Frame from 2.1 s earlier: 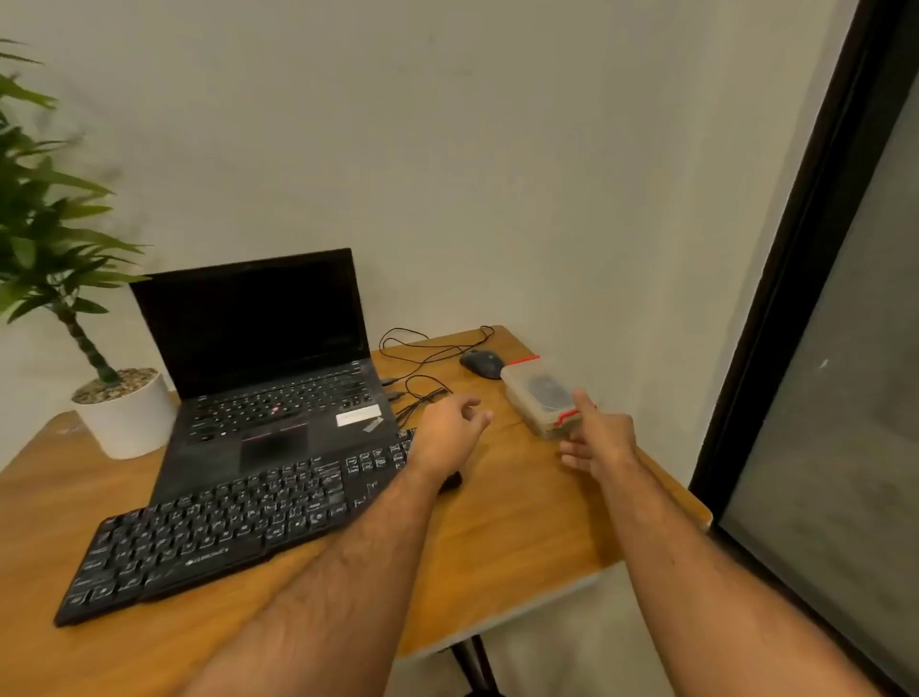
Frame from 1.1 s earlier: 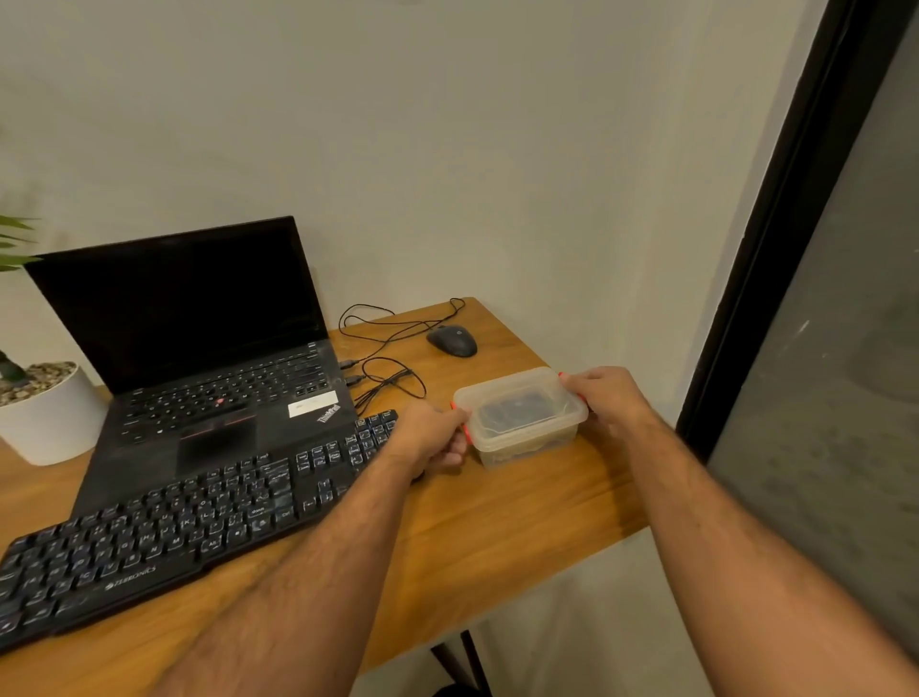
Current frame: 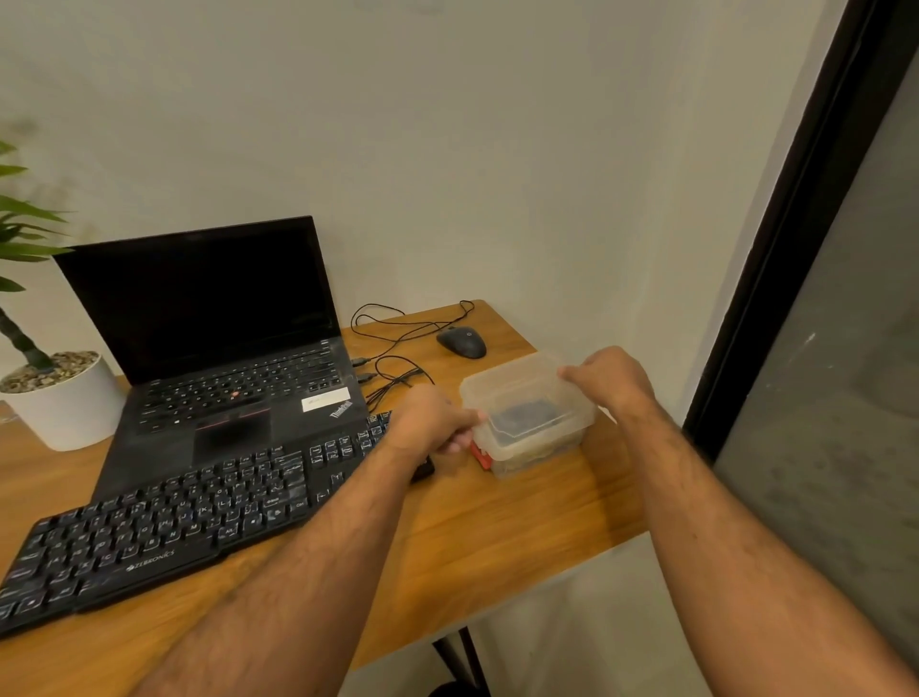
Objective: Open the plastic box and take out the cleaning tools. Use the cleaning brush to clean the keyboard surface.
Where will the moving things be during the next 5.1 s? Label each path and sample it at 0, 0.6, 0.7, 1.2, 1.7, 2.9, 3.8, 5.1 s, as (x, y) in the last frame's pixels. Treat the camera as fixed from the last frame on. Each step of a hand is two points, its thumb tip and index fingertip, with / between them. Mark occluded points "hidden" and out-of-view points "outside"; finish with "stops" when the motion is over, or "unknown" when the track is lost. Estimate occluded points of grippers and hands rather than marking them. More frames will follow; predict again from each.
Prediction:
translucent plastic lid: (526, 397) (495, 368) (497, 375) (492, 384) stops
black cleaning brush: hidden (522, 422) (522, 422) (522, 422) (505, 422) (238, 474) (165, 495) (47, 482)
left hand: (484, 416)/(469, 429) (450, 386)/(457, 385) (452, 390)/(460, 392) (457, 378)/(456, 375) (457, 383)/(458, 394) (197, 476)/(205, 464) (140, 512)/(165, 515) (44, 609)/(2, 544)
right hand: (560, 367)/(581, 375) (543, 342)/(536, 359) (541, 347)/(534, 363) (514, 386)/(509, 379) (519, 438)/(496, 408) (224, 467)/(214, 442) (141, 520)/(177, 466) (8, 488)/(16, 432)

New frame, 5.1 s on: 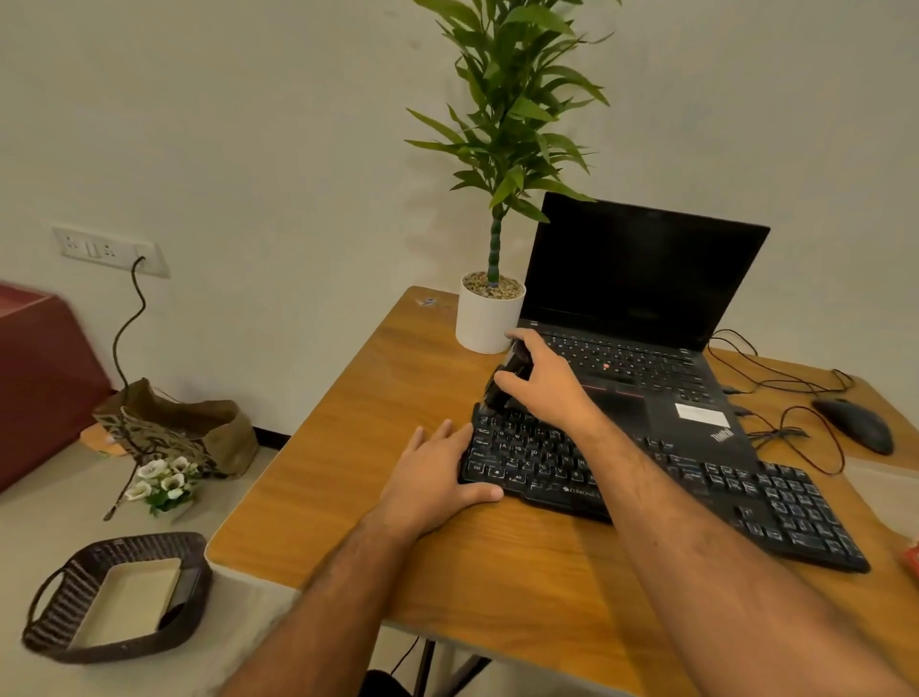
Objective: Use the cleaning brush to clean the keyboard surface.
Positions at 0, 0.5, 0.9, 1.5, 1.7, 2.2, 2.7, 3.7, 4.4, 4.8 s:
black cleaning brush: (507, 378) (525, 413) (516, 408) (515, 414) (517, 421) (513, 447) (509, 481) (539, 459) (541, 454) (542, 425)
left hand: (507, 482)/(473, 411) (519, 527)/(484, 441) (525, 530)/(478, 440) (522, 532)/(479, 442) (522, 532)/(479, 442) (522, 533)/(482, 445) (521, 534)/(489, 450) (520, 532)/(480, 444) (532, 542)/(482, 433) (534, 533)/(481, 434)
right hand: (497, 372)/(506, 331) (512, 416)/(514, 369) (496, 421)/(502, 363) (500, 425)/(498, 361) (503, 432)/(496, 366) (495, 459)/(483, 390) (493, 493)/(476, 419) (521, 475)/(506, 404) (538, 463)/(521, 398) (532, 447)/(524, 373)

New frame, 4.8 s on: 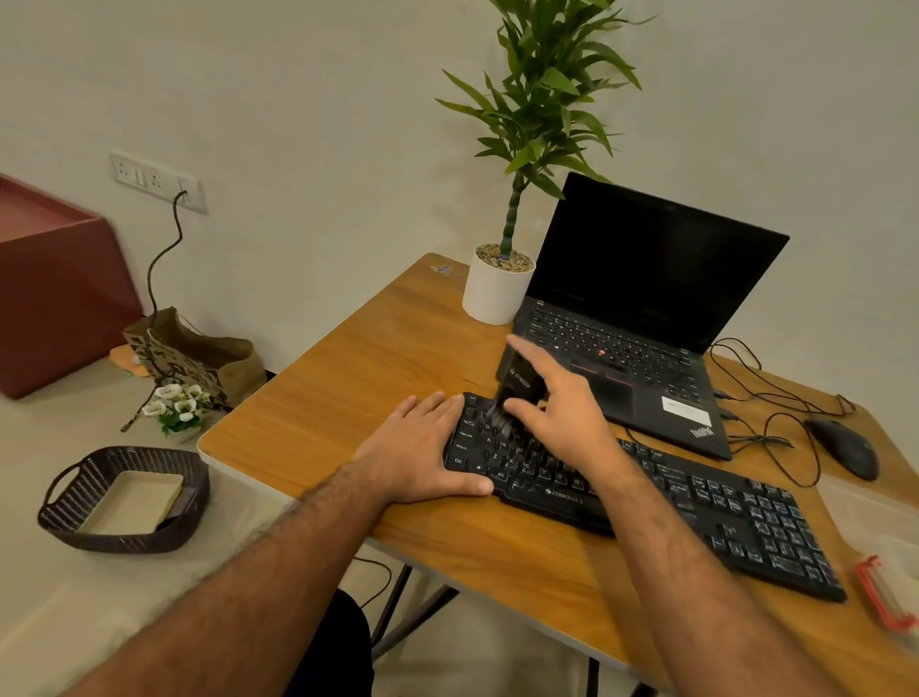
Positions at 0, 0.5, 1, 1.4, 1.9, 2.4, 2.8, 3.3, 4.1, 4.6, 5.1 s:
black cleaning brush: (517, 384) (504, 375) (531, 366) (520, 377) (544, 376) (521, 389) (530, 383) (510, 407) (526, 425) (516, 445) (517, 448)
right hand: (506, 403)/(509, 333) (495, 388)/(499, 326) (517, 378)/(523, 320) (508, 388)/(513, 329) (528, 385)/(536, 325) (512, 395)/(519, 334) (515, 394)/(520, 330) (498, 418)/(492, 354) (516, 426)/(515, 361) (501, 454)/(498, 384) (506, 457)/(491, 390)

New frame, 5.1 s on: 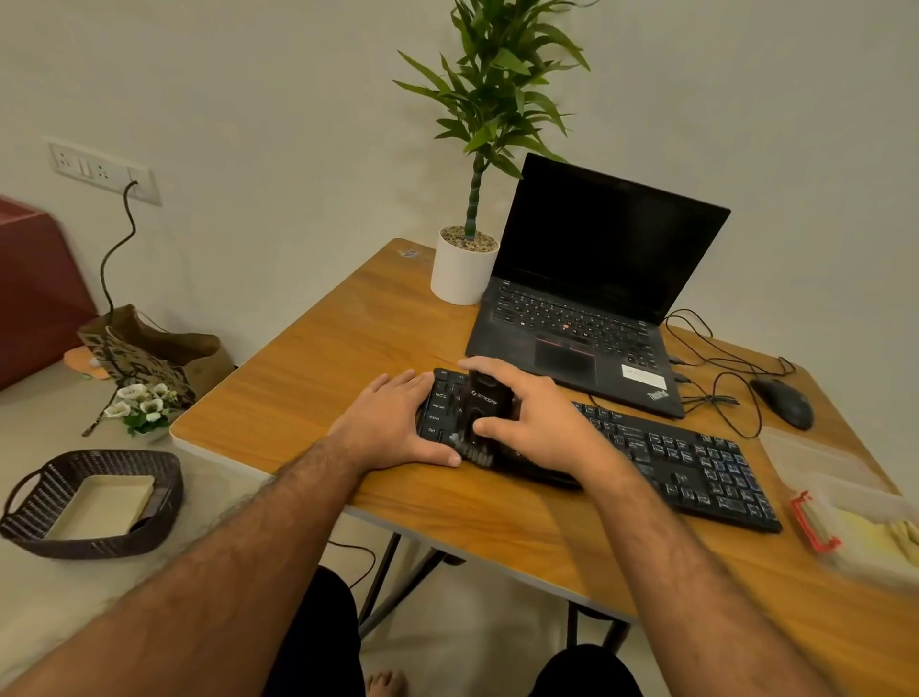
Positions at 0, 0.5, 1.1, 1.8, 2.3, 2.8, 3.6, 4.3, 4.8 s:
black cleaning brush: (485, 412) (525, 382) (509, 414) (503, 389) (527, 358) (500, 364) (515, 351) (535, 370) (543, 366)
left hand: (463, 459)/(436, 369) (465, 459)/(434, 369) (494, 469)/(451, 364) (495, 464)/(457, 369) (496, 465)/(457, 371) (495, 464)/(458, 370) (496, 465)/(457, 370) (499, 464)/(462, 373) (519, 465)/(466, 377)
right hand: (475, 422)/(458, 360) (510, 391)/(513, 326) (501, 426)/(492, 361) (499, 398)/(492, 339) (515, 367)/(518, 309) (494, 372)/(494, 315) (506, 357)/(506, 301) (529, 376)/(534, 317) (534, 371)/(537, 312)

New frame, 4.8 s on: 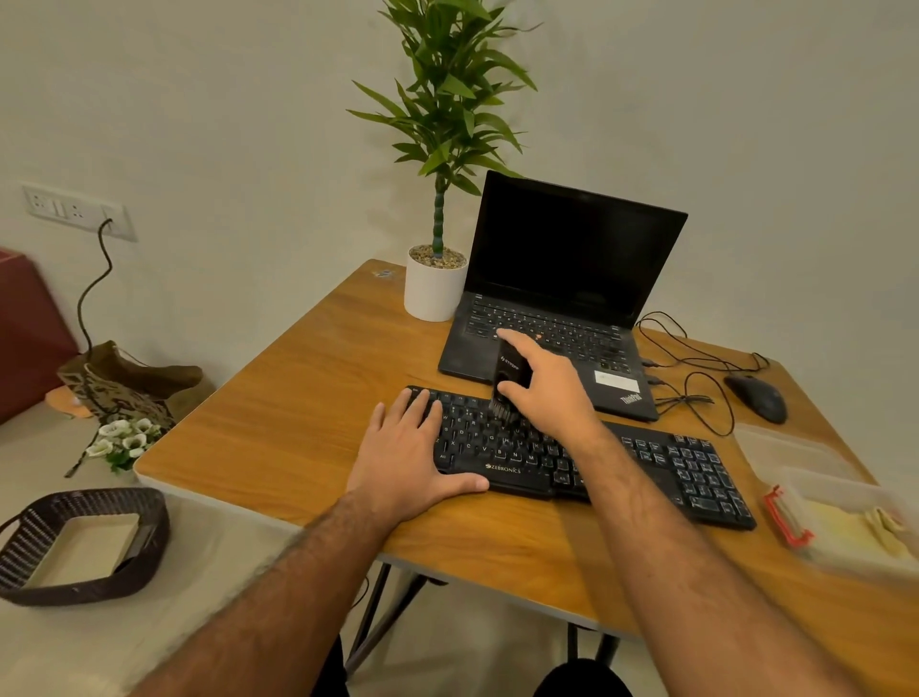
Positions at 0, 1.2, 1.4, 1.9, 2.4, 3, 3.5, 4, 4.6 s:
black cleaning brush: (510, 378) (494, 406) (488, 410) (480, 429) (503, 439) (532, 429) (528, 406) (515, 404) (531, 386)
left hand: (489, 479)/(436, 394) (488, 479)/(437, 394) (488, 483)/(438, 394) (486, 487)/(438, 393) (486, 485)/(436, 394) (497, 487)/(453, 399) (511, 485)/(468, 408) stops
right hand: (502, 383)/(501, 326) (488, 412)/(486, 350) (478, 418)/(477, 354) (472, 439)/(462, 374) (496, 448)/(498, 382) (521, 437)/(524, 368) (518, 411)/(516, 349) (507, 412)/(499, 351) (521, 395)/(519, 335)

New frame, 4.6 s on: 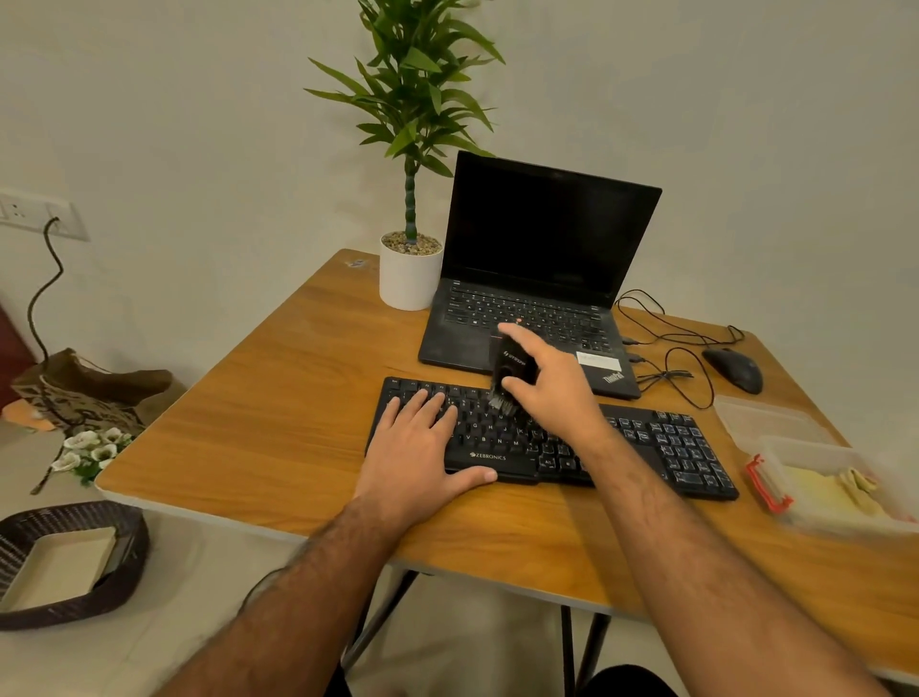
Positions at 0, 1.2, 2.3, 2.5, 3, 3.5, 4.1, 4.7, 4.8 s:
black cleaning brush: (513, 371) (508, 357) (519, 370) (526, 377) (535, 385) (532, 404) (552, 416) (551, 415) (546, 430)
right hand: (503, 381)/(499, 320) (503, 364)/(500, 306) (512, 377)/(516, 315) (518, 388)/(523, 328) (525, 392)/(527, 329) (521, 410)/(523, 345) (541, 421)/(536, 357) (539, 422)/(551, 354) (532, 440)/(538, 370)

